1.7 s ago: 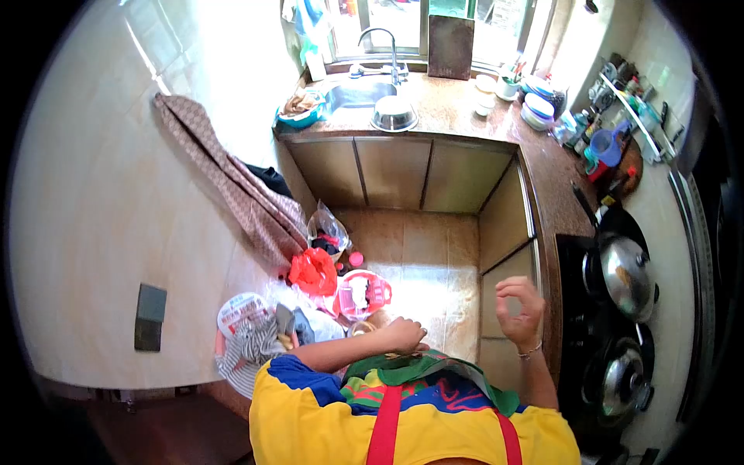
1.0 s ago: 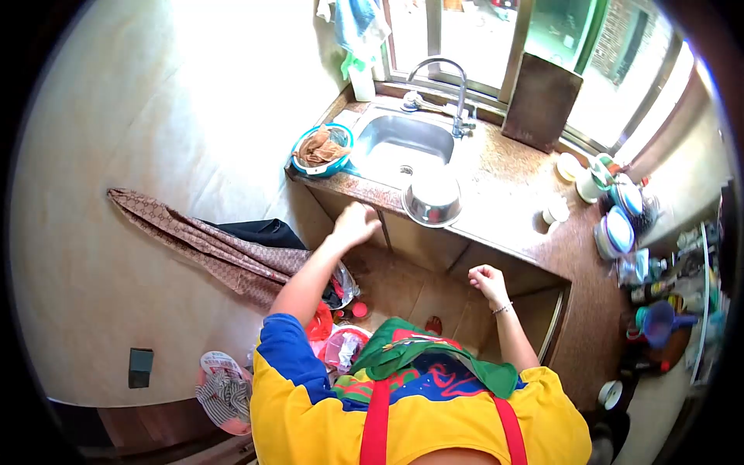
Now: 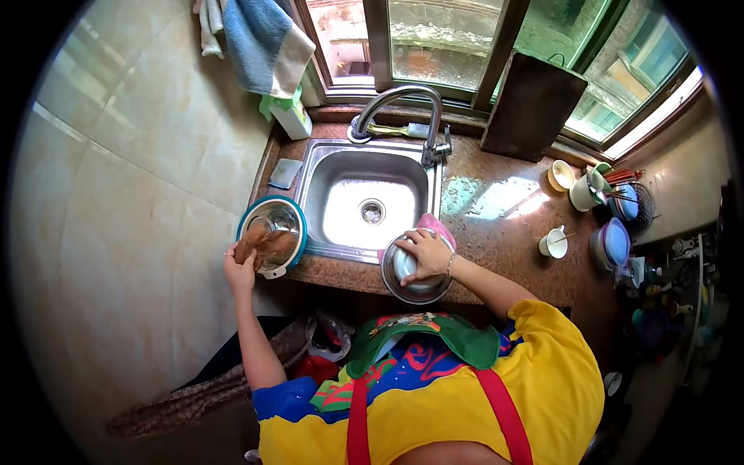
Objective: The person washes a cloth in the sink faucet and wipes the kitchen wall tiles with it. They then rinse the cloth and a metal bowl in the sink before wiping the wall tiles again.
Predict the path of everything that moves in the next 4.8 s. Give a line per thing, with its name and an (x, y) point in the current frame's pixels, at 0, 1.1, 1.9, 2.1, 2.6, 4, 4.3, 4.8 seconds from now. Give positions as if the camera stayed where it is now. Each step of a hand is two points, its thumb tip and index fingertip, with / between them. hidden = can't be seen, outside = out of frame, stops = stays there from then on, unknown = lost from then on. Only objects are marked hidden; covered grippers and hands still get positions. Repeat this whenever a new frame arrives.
brown cleaning cloth: (263, 242) (369, 179) (369, 170) (371, 170) (369, 168) hidden (366, 170) (375, 165)
left hand: (251, 251)/(239, 244) (358, 165)/(371, 159) (353, 156)/(366, 150) (354, 157)/(369, 152) (357, 149)/(367, 149) (341, 145)/(349, 156) (353, 144)/(369, 146) (363, 144)/(366, 148)
right hand: (407, 286)/(399, 244) (444, 134)/(450, 140) (447, 135)/(451, 142) (447, 135)/(452, 142) (397, 158)/(398, 169) (366, 147)/(365, 158) (360, 144)/(362, 155) (447, 139)/(462, 136)

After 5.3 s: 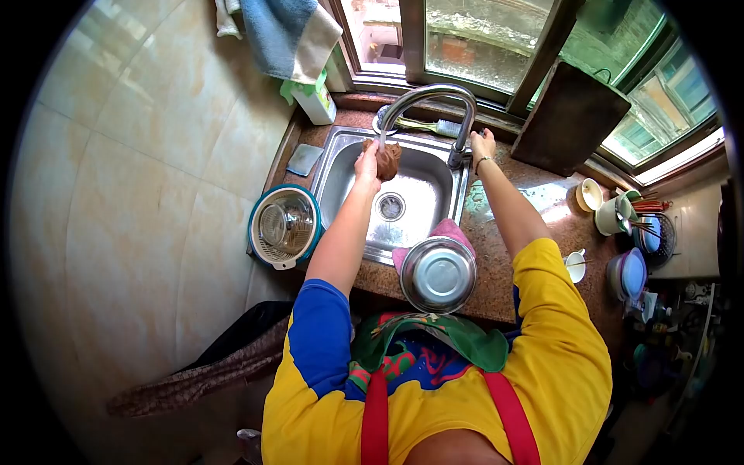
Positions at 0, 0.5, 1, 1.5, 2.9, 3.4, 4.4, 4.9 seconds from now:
brown cleaning cloth: (387, 159) (388, 161) (400, 168) (394, 175) (383, 200) (282, 208) (140, 235) (148, 210)
left hand: (375, 140)/(376, 145) (368, 140)/(379, 146) (389, 139)/(389, 149) (371, 150)/(382, 162) (381, 184)/(373, 189) (260, 196)/(284, 188) (154, 255)/(151, 248) (159, 239)/(145, 234)
right hand: (472, 132)/(485, 128) (473, 141)/(480, 139) (413, 147)/(394, 160) (397, 171)/(397, 166) (380, 184)/(376, 181) (270, 207)/(269, 189) (148, 238)/(136, 223) (157, 212)/(142, 196)

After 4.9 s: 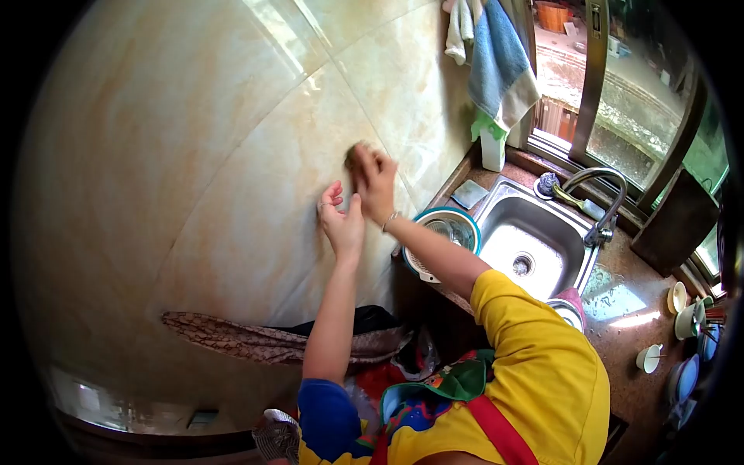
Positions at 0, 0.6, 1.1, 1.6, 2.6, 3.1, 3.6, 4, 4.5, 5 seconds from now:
brown cleaning cloth: (356, 163) (214, 166) (188, 112) outside outside outside (41, 189) outside outside (119, 69)
left hand: (354, 194)/(337, 183) (303, 236)/(270, 212) (306, 245)/(277, 211) (289, 266)/(267, 235) (294, 248)/(275, 213) (291, 255)/(272, 223) (289, 265)/(274, 231) (296, 272)/(276, 237) stops
right hand: (360, 170)/(361, 146) (228, 179)/(204, 166) (194, 114)/(181, 100) outside outside outside (57, 187)/(38, 183) outside outside (139, 81)/(110, 66)

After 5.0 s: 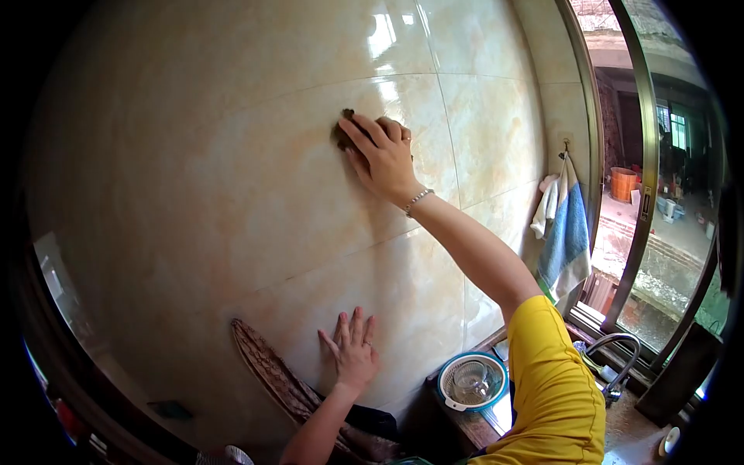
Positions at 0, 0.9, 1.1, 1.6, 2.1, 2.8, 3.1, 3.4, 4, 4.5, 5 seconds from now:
brown cleaning cloth: (348, 131) (275, 262) (218, 270) (208, 292) (244, 275) (237, 277) (233, 276) (234, 277) (243, 279) (238, 285) (240, 285)
left hand: (372, 349)/(373, 318) (360, 358)/(361, 330) (359, 357)/(359, 332) (355, 365)/(348, 338) (354, 363)/(350, 339) (358, 361)/(351, 345) (360, 360)/(353, 348) (361, 362)/(354, 353) unknown
right hand: (355, 153)/(345, 124) (277, 289)/(251, 278) (232, 302)/(204, 293) (220, 313)/(197, 309) (246, 302)/(223, 288) (240, 305)/(217, 290) (239, 301)/(216, 286) (238, 304)/(217, 292) (250, 303)/(223, 294) (246, 313)/(222, 299) (246, 311)/(228, 301)

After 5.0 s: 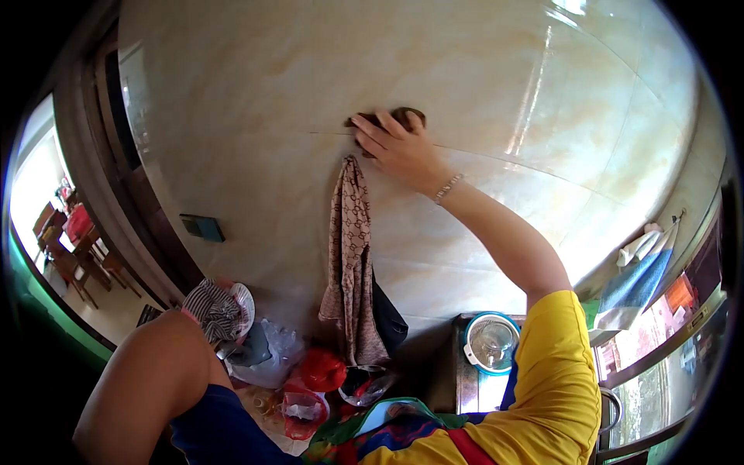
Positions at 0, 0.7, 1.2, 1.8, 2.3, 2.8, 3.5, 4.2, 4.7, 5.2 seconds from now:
brown cleaning cloth: (385, 126) (393, 125) (531, 168) (588, 226) (595, 278) (569, 307) (551, 299) (559, 312) (534, 298) (491, 291)
right hand: (374, 154)/(363, 134) (382, 151)/(372, 130) (533, 170)/(551, 151) (557, 210)/(581, 208) (589, 276)/(597, 280) (569, 304)/(569, 310) (549, 294)/(551, 301) (556, 307)/(557, 314) (525, 294)/(527, 298) (497, 287)/(489, 280)

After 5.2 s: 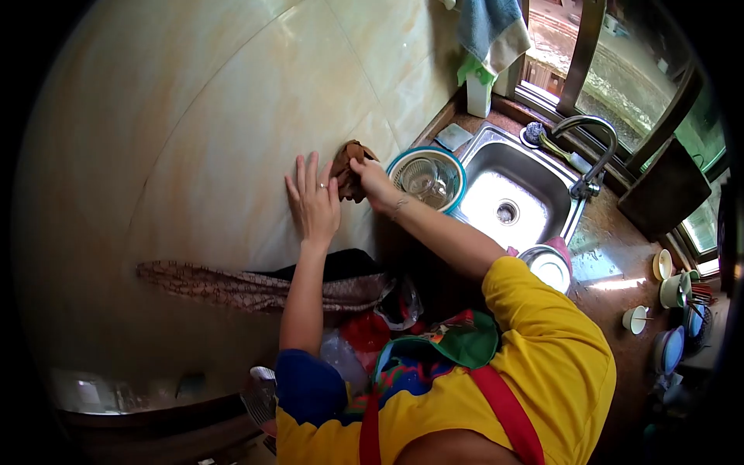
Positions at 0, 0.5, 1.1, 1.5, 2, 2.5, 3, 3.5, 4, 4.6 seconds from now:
brown cleaning cloth: (352, 167) (384, 210) (434, 286) (476, 306) (515, 305) (597, 297) (599, 268) (497, 212) (301, 236) (336, 204)
teal colander with nested strainer and glass bowl: (427, 180) (427, 180) (427, 180) (426, 183) (500, 192) (599, 242) (615, 245) (606, 246) stops
left hand: (333, 181)/(329, 162) (353, 183)/(372, 187) (399, 214)/(396, 215) (410, 206)/(406, 205) (473, 215)/(471, 207) (576, 248)/(575, 248) (589, 249)/(588, 248) (421, 233)/(415, 222) (283, 282)/(265, 260) (282, 278)/(269, 257)
right hand: (351, 159)/(340, 162) (386, 177)/(368, 191) (437, 275)/(422, 263) (479, 298)/(467, 286) (521, 299)/(506, 282) (608, 294)/(595, 271) (617, 259)/(604, 239) (529, 185)/(505, 182) (280, 256)/(290, 237) (310, 225)/(321, 208)

